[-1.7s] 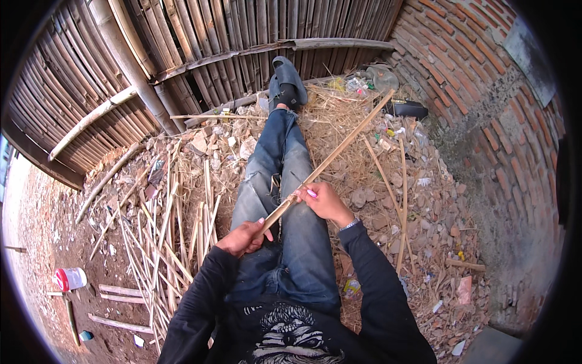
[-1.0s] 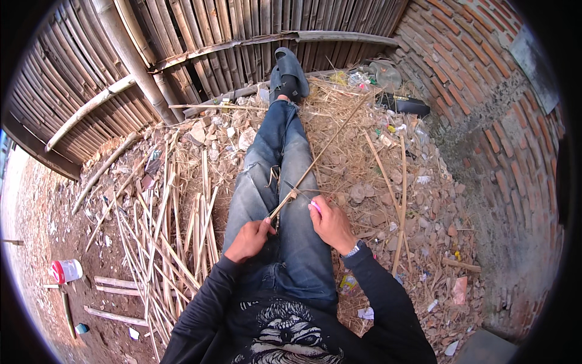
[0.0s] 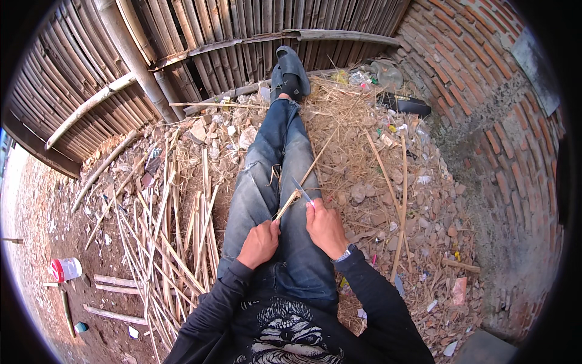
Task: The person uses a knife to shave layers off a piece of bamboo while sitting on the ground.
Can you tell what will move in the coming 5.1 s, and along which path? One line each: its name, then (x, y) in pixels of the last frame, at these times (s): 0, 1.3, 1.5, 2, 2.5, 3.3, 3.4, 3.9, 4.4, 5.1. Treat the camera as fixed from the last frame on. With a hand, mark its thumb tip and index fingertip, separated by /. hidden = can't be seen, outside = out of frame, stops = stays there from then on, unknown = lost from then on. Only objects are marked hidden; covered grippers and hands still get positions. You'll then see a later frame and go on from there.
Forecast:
knife with pink handle: (307, 197) (307, 187) (304, 188) (301, 190) (337, 167) (302, 189) (300, 190) (297, 190) (319, 169) (312, 174)
left hand: (277, 222)/(274, 232) (276, 216)/(275, 231) (274, 215)/(273, 231) (277, 220)/(273, 228) (279, 217)/(277, 234) (274, 219)/(272, 238) (273, 221)/(272, 236) (278, 221)/(270, 229) (275, 221)/(264, 225) (271, 211)/(266, 223)
right hand: (309, 206)/(315, 207) (312, 190)/(318, 193) (310, 193)/(316, 194) (310, 197)/(314, 194) (328, 170)/(329, 176) (307, 193)/(317, 197) (305, 195)/(315, 198) (304, 193)/(314, 195) (314, 177)/(326, 178) (307, 186)/(310, 187)

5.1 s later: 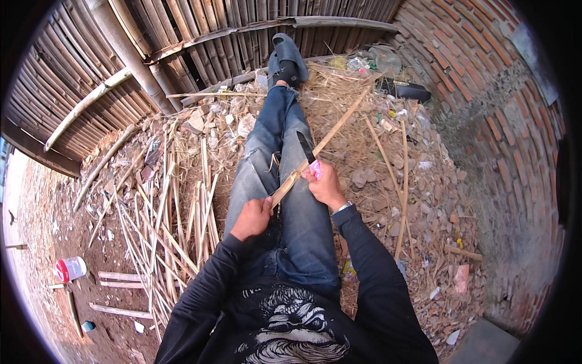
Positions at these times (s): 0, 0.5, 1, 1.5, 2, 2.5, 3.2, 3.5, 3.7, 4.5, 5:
long flat bamboo strip: (318, 148) (309, 147) (315, 127) (322, 153) (316, 163) (298, 156) (315, 154) (314, 155) (315, 153) (315, 156) (315, 149)
knife with pink handle: (311, 159) (317, 155) (312, 149) (310, 169) (337, 128) (510, 189) (306, 183) (305, 177) (306, 175) (302, 180) (325, 152)
left hand: (271, 197)/(266, 210) (273, 206)/(265, 214) (266, 191)/(262, 205) (272, 200)/(263, 207) (276, 200)/(266, 207) (237, 202)/(231, 207) (270, 214)/(271, 205) (268, 212)/(268, 203) (268, 212)/(269, 205) (273, 212)/(273, 209) (266, 209)/(268, 203)
right hand: (306, 172)/(309, 172) (302, 164)/(308, 167) (306, 160)/(308, 163) (303, 177)/(307, 179) (320, 139)/(328, 143) (498, 168)/(495, 173) (310, 189)/(320, 197) (310, 181)/(321, 190) (310, 179)/(319, 191) (304, 185)/(314, 195) (316, 163)/(323, 167)

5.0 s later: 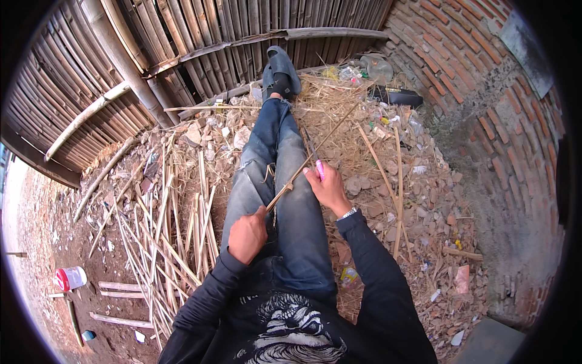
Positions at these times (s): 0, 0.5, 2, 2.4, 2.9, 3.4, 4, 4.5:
long flat bamboo strip: (307, 159) (309, 160) (307, 163) (304, 167) (305, 162) (326, 138) (269, 83) (180, 35)
knife with pink handle: (317, 161) (299, 177) (303, 193) (295, 188) (328, 163) (342, 157) (317, 144) (307, 66)
left hand: (262, 218)/(263, 213) (261, 219)/(262, 212) (266, 215)/(264, 218) (265, 214)/(261, 217) (261, 217)/(260, 220) (275, 222)/(284, 231) (279, 195)/(277, 181) (170, 85)/(147, 47)
right hand: (309, 172)/(316, 176) (298, 180)/(301, 179) (307, 194)/(311, 205) (301, 192)/(312, 201) (315, 175)/(327, 184) (315, 169)/(331, 183) (279, 163)/(303, 174) (305, 82)/(304, 76)

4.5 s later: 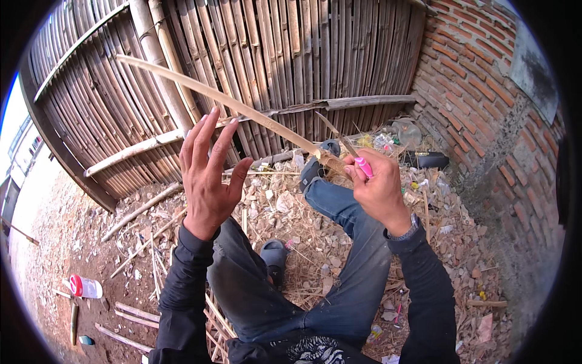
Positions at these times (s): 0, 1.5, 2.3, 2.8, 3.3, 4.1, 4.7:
long flat bamboo strip: (250, 113) (303, 185) (327, 200) (317, 197) (267, 161) (278, 143) (273, 150)
knife with pink handle: (353, 153) (366, 151) (380, 143) (401, 141) (357, 158) (327, 174) (323, 189)
left hand: (247, 161)/(231, 125) (303, 194)/(308, 199) (316, 212)/(324, 220) (277, 288)/(305, 276) (207, 140)/(238, 132) (271, 140)/(284, 156) (266, 144)/(278, 161)
right hand: (351, 166)/(351, 161) (368, 150)/(364, 167) (361, 155)/(368, 157) (382, 147)/(385, 149) (345, 165)/(344, 170) (324, 183)/(315, 202) (315, 191)/(311, 207)

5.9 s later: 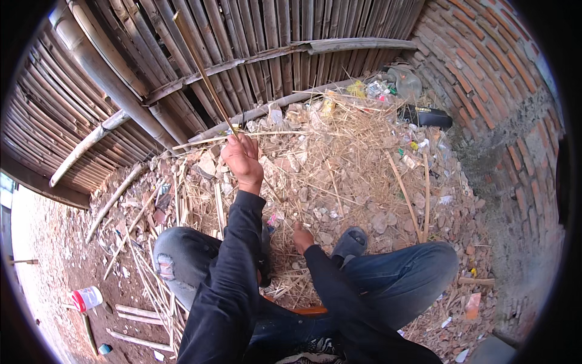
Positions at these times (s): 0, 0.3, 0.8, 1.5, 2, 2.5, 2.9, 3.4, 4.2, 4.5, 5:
long flat bamboo strip: (232, 129) (226, 129) (210, 193) (264, 225) (295, 210) (298, 212) (293, 232) (292, 218) (289, 227) (288, 226) (282, 232)
knife with pink handle: (299, 220) (301, 168) (347, 170) (336, 129) (327, 181) (315, 200) (413, 114) (312, 202) (317, 202) (323, 186) (354, 135)
left hand: (224, 137)/(243, 154) (216, 135)/(238, 154) (103, 212)/(146, 218) (263, 246)/(260, 228) (302, 211)/(310, 214) (298, 218)/(307, 222) (291, 236)/(300, 237) (292, 223)/(302, 220) (289, 233)/(302, 227) (288, 234)/(301, 230) (282, 239)/(295, 237)
right hand: (291, 210)/(290, 222) (298, 178)/(289, 200) (318, 164)/(315, 170) (294, 155)/(318, 168) (334, 194)/(345, 195) (322, 209)/(333, 212) (405, 121)/(407, 137) (320, 207)/(330, 212) (325, 199)/(342, 205) (332, 187)/(350, 194) (367, 138)/(380, 152)

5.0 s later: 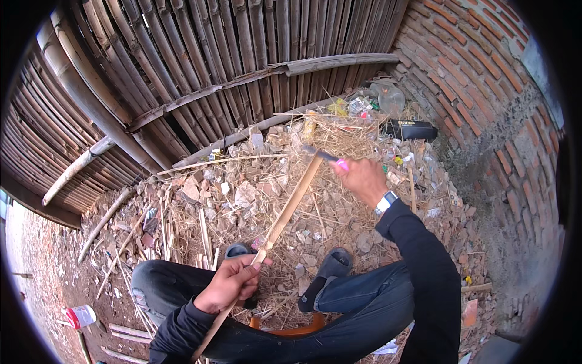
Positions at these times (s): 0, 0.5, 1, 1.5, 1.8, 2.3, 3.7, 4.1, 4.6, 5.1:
long flat bamboo strip: (258, 258) (255, 258) (259, 258) (260, 249) (263, 250) (266, 265) (270, 262) (262, 260) (264, 258) (267, 264)
knife with pink handle: (332, 158) (353, 161) (333, 179) (297, 212) (279, 241) (313, 165) (358, 135) (349, 151) (327, 168) (352, 148)
left hand: (258, 266)/(272, 263) (256, 261)/(271, 258) (260, 261)/(273, 258) (260, 259)/(268, 247) (262, 258)/(271, 250) (269, 272)/(278, 271) (262, 268)/(281, 270) (254, 263)/(278, 262) (258, 264)/(274, 263) (264, 269)/(279, 270)
right hand: (345, 161)/(360, 174) (353, 157)/(356, 165) (330, 179)/(339, 188) (298, 225)/(312, 220) (279, 250)/(300, 253) (321, 174)/(335, 189) (357, 142)/(367, 163) (358, 150)/(356, 167) (334, 172)/(339, 179) (356, 153)/(366, 168)

